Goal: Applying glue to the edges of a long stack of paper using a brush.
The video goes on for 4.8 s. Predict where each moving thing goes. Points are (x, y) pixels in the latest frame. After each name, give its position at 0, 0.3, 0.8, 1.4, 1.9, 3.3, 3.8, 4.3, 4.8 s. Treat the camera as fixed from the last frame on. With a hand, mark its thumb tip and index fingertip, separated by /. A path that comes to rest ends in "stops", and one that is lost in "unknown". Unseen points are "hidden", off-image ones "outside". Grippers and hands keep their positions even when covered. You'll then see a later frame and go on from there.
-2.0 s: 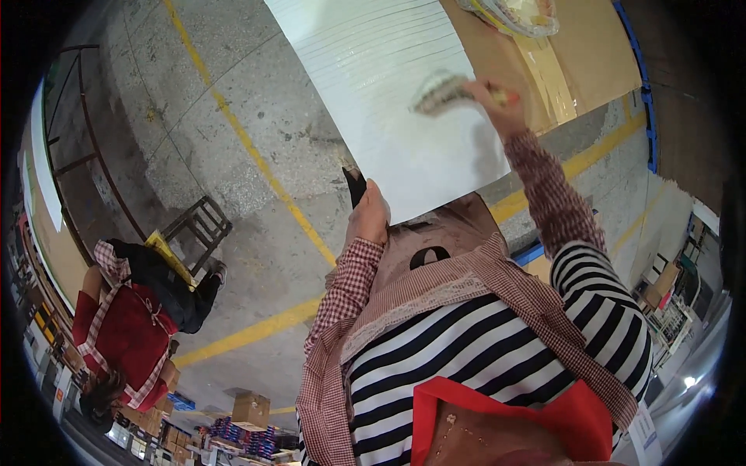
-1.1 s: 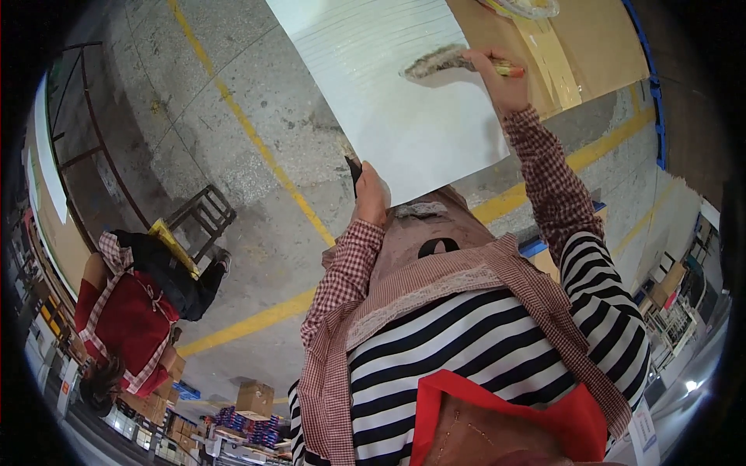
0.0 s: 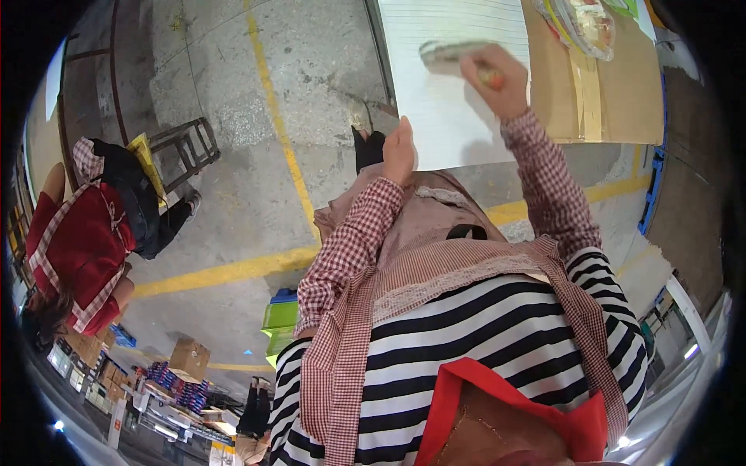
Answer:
wide glue brush with red-tipped handle: (464, 59) (484, 102) (492, 134) (530, 71) (520, 121) outside outside outside outside
left hand: (402, 120)/(413, 133) (403, 122)/(413, 141) (397, 121)/(410, 136) (394, 117)/(404, 128) (390, 115)/(402, 123) (203, 176)/(210, 178) (176, 114)/(188, 113) (178, 79)/(186, 84) (170, 96)/(167, 93)
right hand: (469, 69)/(475, 64) (486, 111)/(492, 109) (492, 139)/(497, 138) (534, 74)/(534, 72) (530, 121)/(530, 125) outside outside unknown

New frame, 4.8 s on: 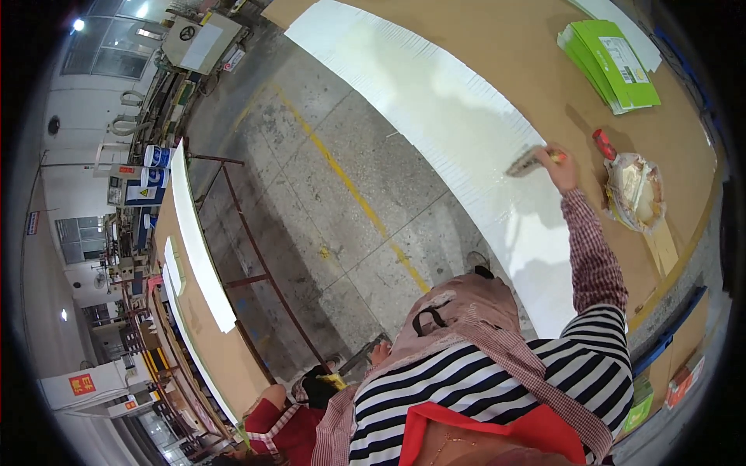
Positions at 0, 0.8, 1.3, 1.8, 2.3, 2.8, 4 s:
wide glue brush with red-tipped handle: (534, 160) (461, 83) (410, 49) (464, 80) (680, 202) (637, 178) (642, 172)
left hand: (378, 351)/(372, 347) (366, 297)/(370, 303) (337, 258)/(341, 267) (321, 249)/(327, 257) (362, 226)/(360, 234) (373, 258)/(369, 265) (409, 311)/(406, 308)
right hand: (538, 153)/(541, 155) (473, 74)/(470, 77) (410, 41)/(416, 45) (479, 67)/(477, 74) (697, 219)/(697, 214) (650, 167)/(653, 170) (660, 168)/(660, 172)

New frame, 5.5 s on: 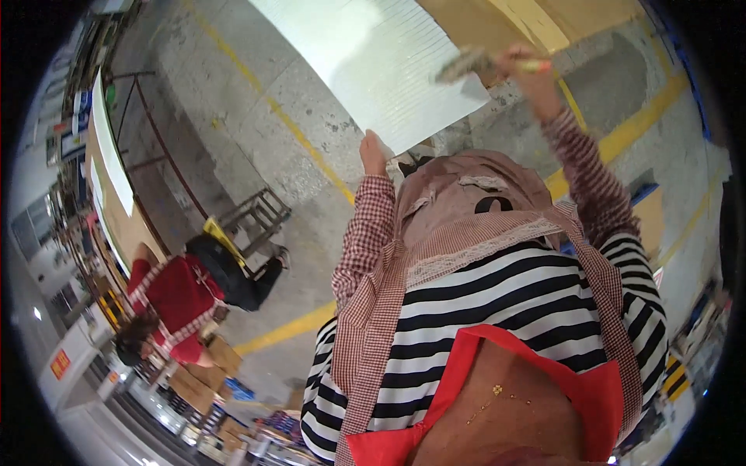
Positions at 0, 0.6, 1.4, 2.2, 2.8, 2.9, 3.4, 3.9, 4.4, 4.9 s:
wide glue brush with red-tipped handle: (485, 64) (453, 122) (437, 115) (409, 106) (431, 141) (438, 153) (438, 138) (457, 90) (482, 113) (474, 100)
left hand: (365, 130)/(380, 132) (367, 130)/(378, 136) (382, 129)/(398, 138) stops
right hand: (498, 65)/(498, 63) (454, 131)/(457, 126) (444, 120)/(450, 118) (420, 111)/(426, 110) (436, 148)/(443, 146) (441, 152)/(447, 151) (441, 138)/(448, 139) (465, 82)/(469, 86) (491, 106)/(496, 108) (483, 96)/(485, 96)

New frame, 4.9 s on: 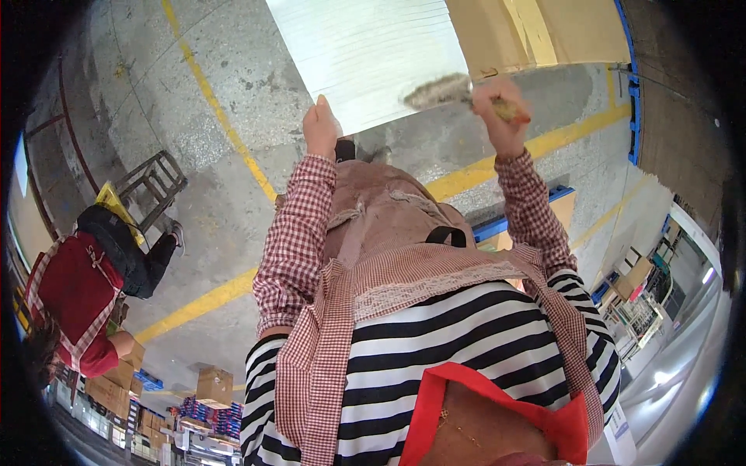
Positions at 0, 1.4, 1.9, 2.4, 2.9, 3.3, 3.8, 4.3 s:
wide glue brush with red-tipped handle: (462, 96) (459, 89) (465, 120) (506, 98) (447, 109) (450, 125) (451, 131) (424, 112)
right hand: (474, 94)/(477, 95) (472, 91)/(477, 93) (479, 124)/(481, 129) (547, 122)/(537, 107) (461, 116)/(462, 113) (465, 130)/(465, 127) (459, 142)/(465, 137) (430, 126)/(435, 120)

